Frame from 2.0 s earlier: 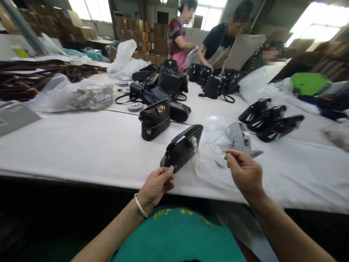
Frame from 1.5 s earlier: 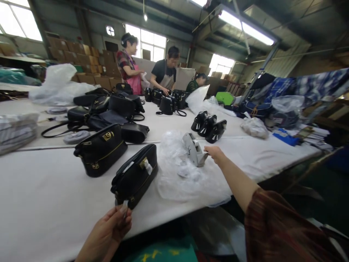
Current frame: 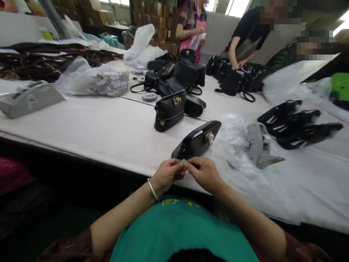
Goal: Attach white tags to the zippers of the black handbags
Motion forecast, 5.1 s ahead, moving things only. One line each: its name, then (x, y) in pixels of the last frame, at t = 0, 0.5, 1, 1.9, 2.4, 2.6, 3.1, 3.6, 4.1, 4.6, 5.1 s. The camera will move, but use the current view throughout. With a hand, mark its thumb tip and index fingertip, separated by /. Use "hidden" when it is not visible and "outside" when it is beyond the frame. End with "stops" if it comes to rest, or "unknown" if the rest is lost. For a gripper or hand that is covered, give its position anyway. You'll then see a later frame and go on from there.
right hand: (185, 164)/(184, 169) (187, 161)/(187, 167) (190, 160)/(191, 166) (187, 162)/(189, 166) (186, 160)/(190, 165) (188, 163)/(188, 166) (188, 163)/(185, 166) (185, 164)/(186, 170) (184, 163)/(184, 168) (184, 162)/(186, 168) (184, 164)/(182, 168)

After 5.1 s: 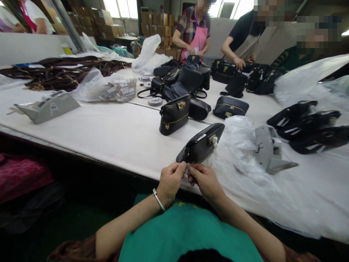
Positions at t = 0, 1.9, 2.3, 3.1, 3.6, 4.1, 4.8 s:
right hand: (188, 167)/(186, 171) (188, 169)/(187, 172) (188, 166)/(185, 169) (190, 168)/(189, 171) (189, 166)/(187, 169) (187, 165)/(189, 171) (197, 166)/(195, 165)

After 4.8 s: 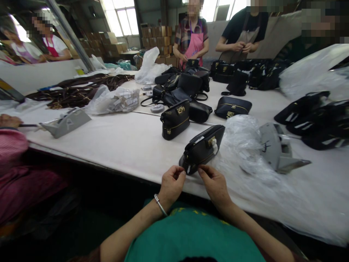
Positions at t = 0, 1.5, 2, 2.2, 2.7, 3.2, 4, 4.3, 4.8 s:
black handbag with gold clasp: (203, 148) hidden hidden hidden (202, 143) (201, 145) (197, 145) (197, 145) (203, 146)
small white tag: hidden hidden hidden hidden hidden hidden hidden (251, 154) (201, 171)

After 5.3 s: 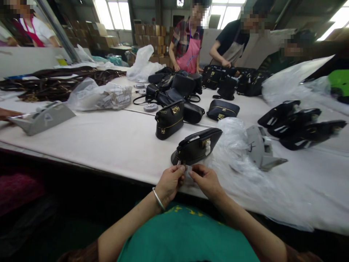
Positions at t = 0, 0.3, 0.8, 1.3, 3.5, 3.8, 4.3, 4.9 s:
small white tag: (187, 172) (187, 170) (183, 166) (182, 165) hidden (183, 165) stops
left hand: (187, 167)/(185, 170) (186, 166)/(183, 169) (185, 164)/(182, 171) (185, 165)/(183, 169) (180, 169)/(181, 168) (182, 166)/(182, 165) (182, 167)/(184, 166) (183, 171)/(188, 170)
right hand: (189, 171)/(189, 171) (189, 165)/(188, 167) (185, 162)/(185, 165) (184, 163)/(185, 165) (184, 164)/(181, 162) (186, 161)/(182, 163) (185, 160)/(183, 164) (182, 161)/(181, 165)

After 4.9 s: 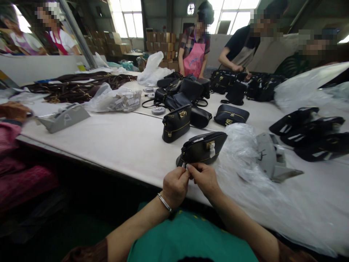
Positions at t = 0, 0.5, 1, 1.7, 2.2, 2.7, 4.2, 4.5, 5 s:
black handbag with gold clasp: (202, 149) (203, 150) (203, 150) (202, 151) (196, 150) (195, 148) (201, 150) stops
left hand: (188, 175)/(193, 175) (185, 172)/(187, 170) (192, 169)/(190, 173) (190, 169)/(188, 170) (186, 169)/(186, 167) (186, 170)/(186, 167) (191, 169)/(190, 172) stops
right hand: (188, 165)/(187, 169) (191, 165)/(189, 172) (192, 166)/(188, 169) (229, 171)/(225, 170) (293, 157)/(292, 160) (305, 164)/(305, 165) (191, 167)/(192, 171) stops

